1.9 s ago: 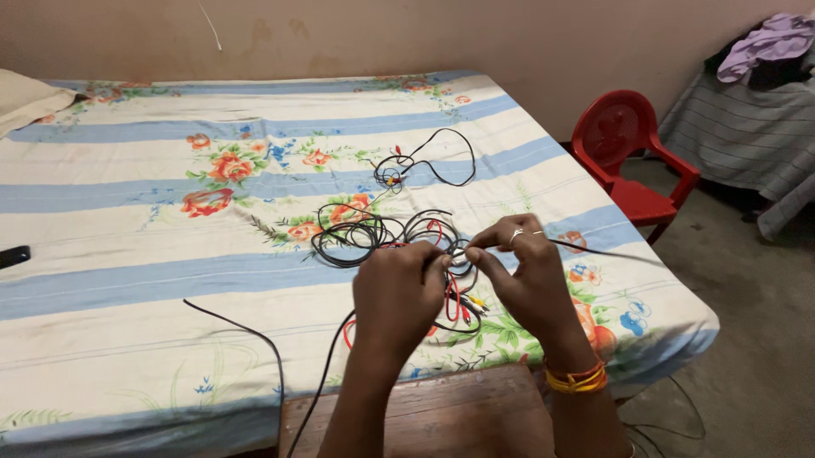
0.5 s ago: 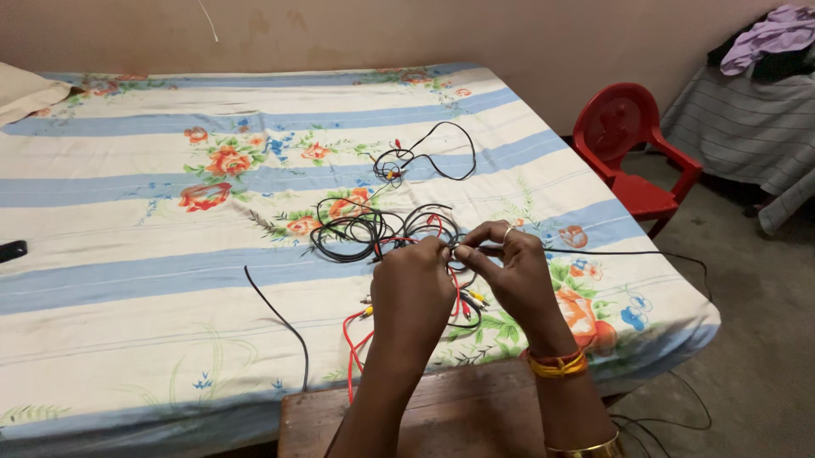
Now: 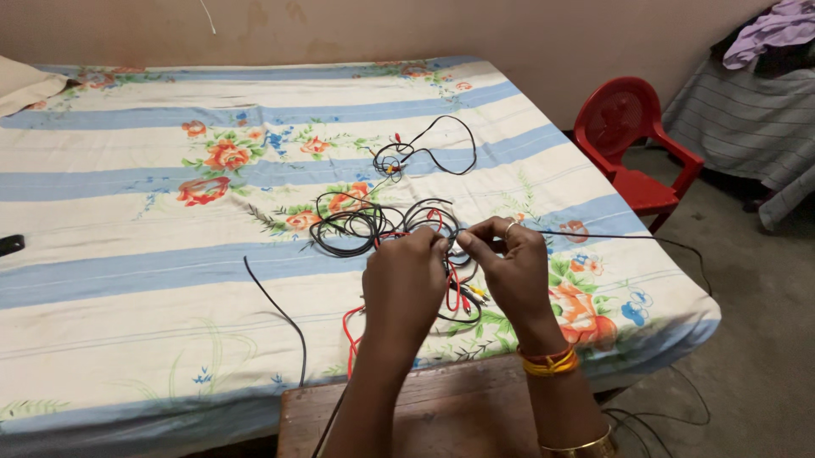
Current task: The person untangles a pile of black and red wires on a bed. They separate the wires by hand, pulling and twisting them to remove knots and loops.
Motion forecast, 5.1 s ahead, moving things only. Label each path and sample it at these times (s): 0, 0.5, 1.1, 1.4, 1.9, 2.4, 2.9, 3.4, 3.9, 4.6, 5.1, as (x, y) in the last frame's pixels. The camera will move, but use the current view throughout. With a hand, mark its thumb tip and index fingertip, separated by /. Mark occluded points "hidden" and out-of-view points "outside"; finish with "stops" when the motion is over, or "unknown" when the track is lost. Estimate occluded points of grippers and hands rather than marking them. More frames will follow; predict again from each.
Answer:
long black cable: (455, 237) (452, 242) (472, 250) (463, 246) (453, 244) (472, 253) (462, 244) (459, 236) (461, 246) (468, 242) (450, 244)
left hand: (442, 242)/(437, 250) (438, 244)/(446, 243) (448, 255)/(442, 259) (444, 253)/(443, 259) (445, 248)/(447, 245) (454, 265)/(470, 259) (450, 249)/(456, 250) (440, 251)/(437, 260) (444, 252)/(436, 263) (443, 243)/(443, 245) (441, 244)/(436, 252)
right hand: (463, 235)/(464, 238) (460, 242)/(460, 240) (486, 245)/(490, 247) (473, 251)/(476, 246) (459, 249)/(465, 244) (484, 252)/(485, 251) (469, 247)/(477, 246) (472, 233)/(485, 240) (469, 246)/(476, 253) (493, 233)/(485, 243) (457, 246)/(462, 246)

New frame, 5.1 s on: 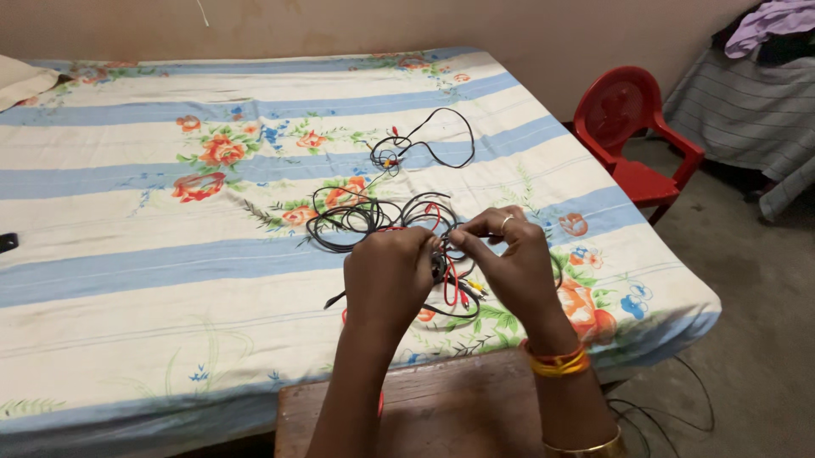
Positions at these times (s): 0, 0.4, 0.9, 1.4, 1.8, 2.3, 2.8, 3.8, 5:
left hand: (437, 238)/(432, 246) (445, 239)/(453, 249) (444, 246)/(459, 255) (442, 247)/(442, 251) (442, 249)/(445, 245) (443, 249)/(450, 240) (434, 242)/(443, 234) (443, 243)/(444, 245) (438, 248)/(436, 249)
right hand: (454, 239)/(458, 239) (466, 233)/(458, 245) (472, 228)/(464, 236) (459, 240)/(467, 239) (460, 238)/(472, 237) (468, 229)/(474, 228) (452, 241)/(454, 236) (455, 240)/(456, 243) (465, 231)/(472, 233)

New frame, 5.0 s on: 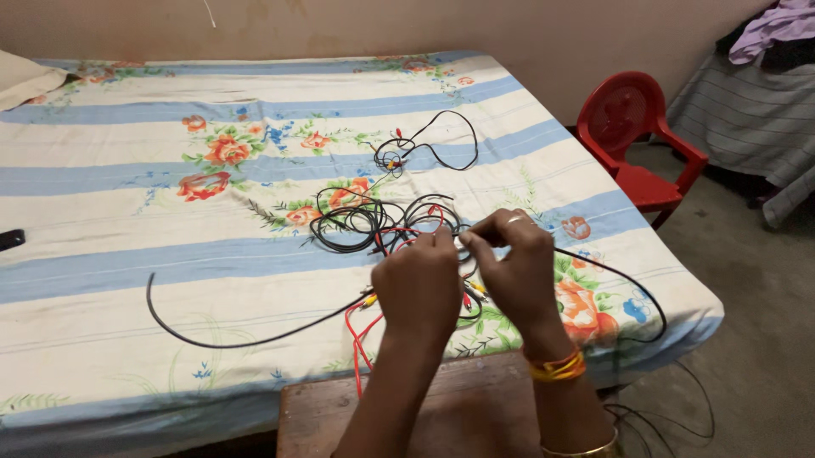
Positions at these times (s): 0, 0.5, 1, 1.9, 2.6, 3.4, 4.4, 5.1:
left hand: (442, 249)/(440, 250) (456, 252)/(461, 251) (449, 252)/(453, 249) (440, 246)/(447, 246) (444, 241)/(436, 248) (452, 252)/(446, 260) (434, 254)/(433, 259) (441, 242)/(439, 249)
right hand: (469, 233)/(476, 234) (481, 236)/(487, 234) (470, 240)/(472, 237) (491, 228)/(510, 237) (466, 235)/(476, 235) (457, 260)/(463, 249) (467, 239)/(477, 243) (469, 234)/(487, 245)

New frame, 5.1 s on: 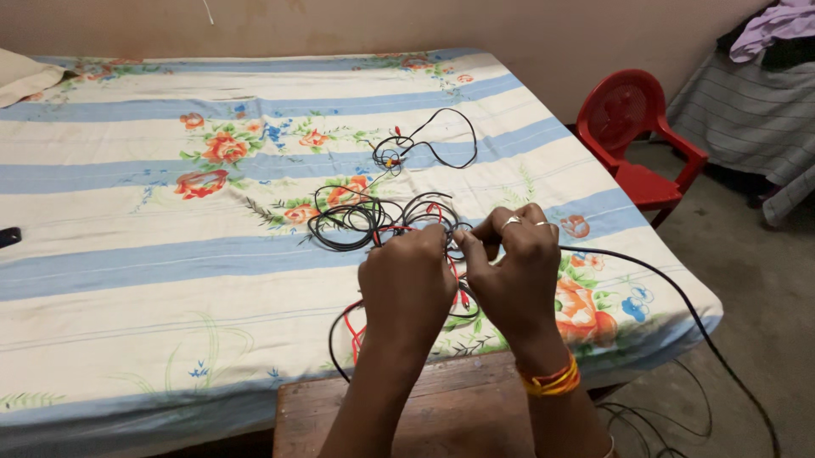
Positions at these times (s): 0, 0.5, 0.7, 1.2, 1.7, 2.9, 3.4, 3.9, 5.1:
long black cable: (453, 233) (469, 252) (464, 247) (457, 238) (456, 235) (457, 229) (460, 247) (447, 252) (457, 232)
left hand: (437, 241)/(436, 248) (459, 249)/(467, 255) (457, 250)/(462, 251) (444, 253)/(445, 254) (443, 238)/(441, 245) (442, 232)/(441, 234) (425, 260)/(425, 264) (426, 247)/(426, 244) (423, 256)/(435, 242)
right hand: (465, 233)/(484, 244) (483, 256)/(484, 261) (473, 255)/(469, 256) (461, 240)/(474, 245) (463, 237)/(475, 241) (466, 229)/(475, 225) (490, 242)/(496, 244) (468, 252)/(468, 246) (473, 234)/(475, 227)

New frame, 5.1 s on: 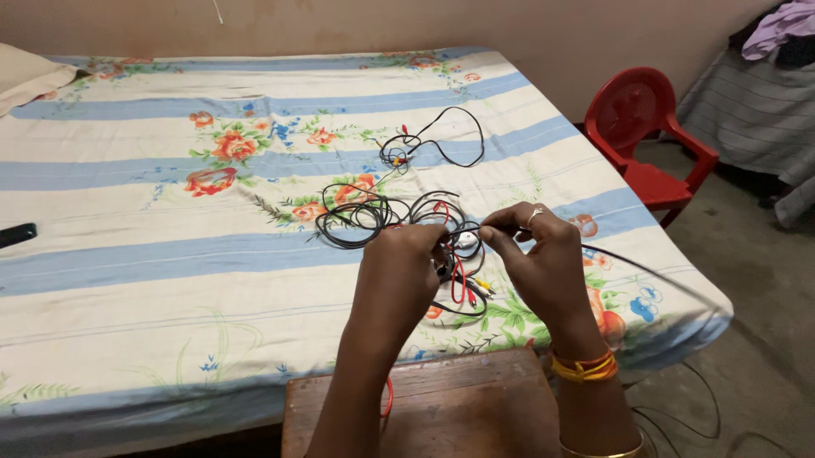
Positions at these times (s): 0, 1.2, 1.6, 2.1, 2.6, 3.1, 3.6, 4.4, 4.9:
long black cable: (466, 230) (477, 235) (483, 240) (463, 270) (452, 268) (481, 254) (497, 223) (467, 219) (427, 210)
left hand: (432, 253)/(444, 239) (446, 252)/(459, 244) (454, 255)/(469, 241) (442, 279)/(450, 276) (439, 280)/(442, 278) (474, 276)/(486, 266) (499, 277)/(508, 218) (486, 251)/(475, 180) (434, 212)/(406, 154)
right hand: (482, 232)/(484, 225) (488, 232)/(487, 244) (501, 230)/(500, 239) (474, 273)/(467, 265) (456, 271)/(455, 267) (485, 255)/(479, 247) (506, 209)/(493, 180) (478, 228)/(485, 219) (447, 246)/(451, 258)

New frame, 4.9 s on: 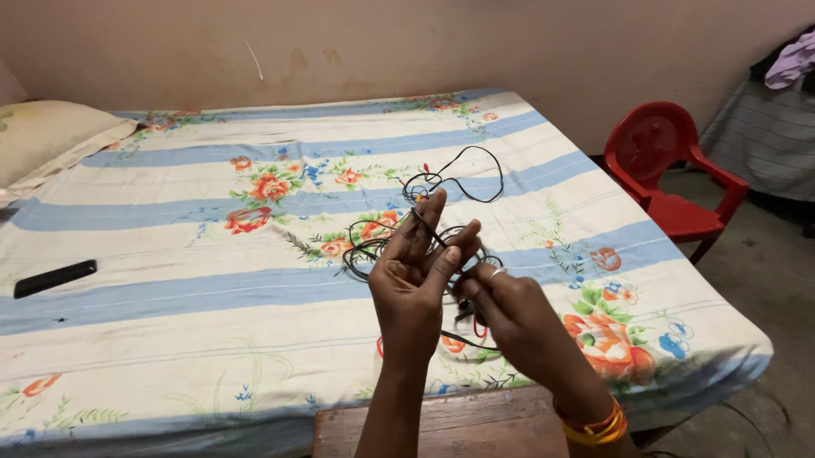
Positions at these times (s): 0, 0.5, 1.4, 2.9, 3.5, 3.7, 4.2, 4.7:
long black cable: (446, 248) (468, 289) (503, 299) (491, 286) (491, 240) (506, 253) (459, 245) (477, 279)
left hand: (452, 251)/(426, 198) (449, 277)/(452, 221) (506, 335)/(533, 316) (485, 307)/(503, 311) (470, 256)/(499, 253) (500, 304)/(531, 255) (475, 272)/(471, 210) (476, 308)/(493, 251)
right hand: (466, 282)/(470, 292) (490, 295)/(493, 288) (507, 278)/(504, 275) (507, 284)/(500, 275) (515, 248)/(512, 231) (531, 248)/(527, 229) (481, 303)/(499, 312) (495, 362)/(494, 345)

